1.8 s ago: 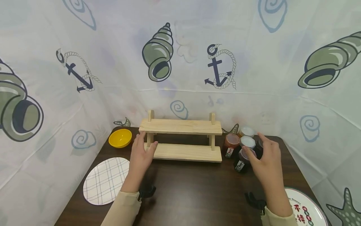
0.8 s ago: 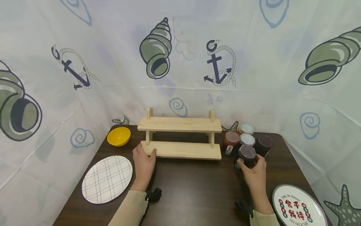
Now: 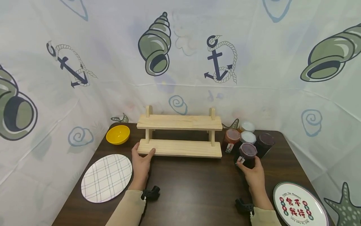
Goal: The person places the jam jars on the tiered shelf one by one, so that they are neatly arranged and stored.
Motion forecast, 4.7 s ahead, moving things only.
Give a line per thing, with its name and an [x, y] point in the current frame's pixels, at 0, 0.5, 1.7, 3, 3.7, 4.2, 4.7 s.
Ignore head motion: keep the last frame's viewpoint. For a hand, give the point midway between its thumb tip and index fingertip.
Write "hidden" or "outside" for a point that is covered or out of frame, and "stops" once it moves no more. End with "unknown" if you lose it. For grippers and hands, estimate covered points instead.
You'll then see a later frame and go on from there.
purple jam jar with white label: [246, 155] [246, 155] [237, 137] [160, 110] [157, 111] stops
right hand: [239, 158] [238, 158] [228, 138] [155, 113] [152, 114] [154, 116] [172, 113]

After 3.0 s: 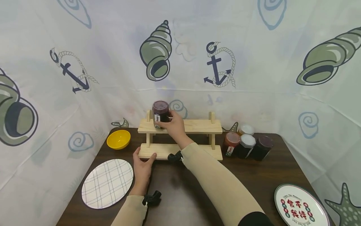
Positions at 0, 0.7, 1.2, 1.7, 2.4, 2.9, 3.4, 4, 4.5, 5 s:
right hand: [156, 117] [153, 118] [155, 120] [173, 116] [238, 117] [264, 127] [265, 136] [260, 143] stops

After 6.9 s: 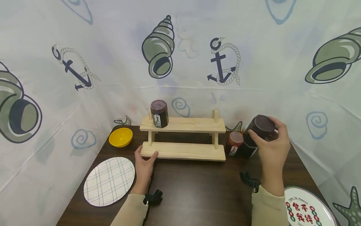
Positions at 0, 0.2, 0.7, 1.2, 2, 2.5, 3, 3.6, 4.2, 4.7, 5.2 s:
dark maroon jam jar: [259, 130] [243, 126] [208, 118] [190, 115] [185, 115] stops
right hand: [254, 124] [238, 120] [202, 113] [183, 108] [178, 108] [181, 118] [180, 118] [188, 114] [227, 118] [253, 126] [256, 132]

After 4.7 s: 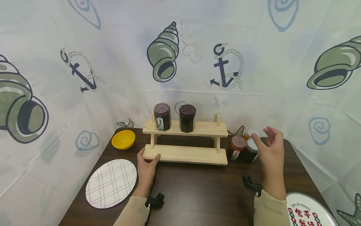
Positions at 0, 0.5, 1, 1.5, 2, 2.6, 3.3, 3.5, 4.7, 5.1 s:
dark jam jar with white lid: [251, 151] [251, 151] [253, 149] [252, 149] [252, 150] [254, 150] [262, 145] [264, 143] [230, 126] [220, 121]
right hand: [256, 130] [258, 136] [251, 145] [246, 148] [246, 150] [248, 150] [257, 145] [258, 142] [222, 125] [214, 119]

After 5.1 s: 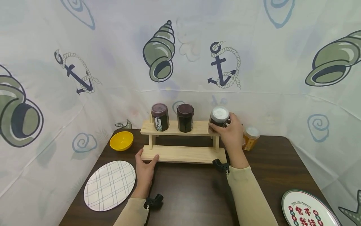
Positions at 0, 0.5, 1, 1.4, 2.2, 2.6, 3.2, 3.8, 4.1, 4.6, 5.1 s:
dark jam jar with white lid: [218, 121] [210, 118] stops
right hand: [212, 119] [205, 117] [205, 118] [205, 119] [228, 122] [243, 129] [237, 135] [231, 142] [230, 144] stops

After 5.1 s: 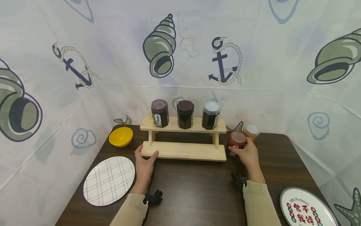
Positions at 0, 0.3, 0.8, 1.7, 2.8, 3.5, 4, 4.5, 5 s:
red jam jar: [236, 143] [238, 141] [243, 134] [208, 136] [183, 143] stops
right hand: [231, 142] [232, 139] [237, 134] [204, 134] [177, 142] [178, 144] [180, 146] [196, 140] [227, 123]

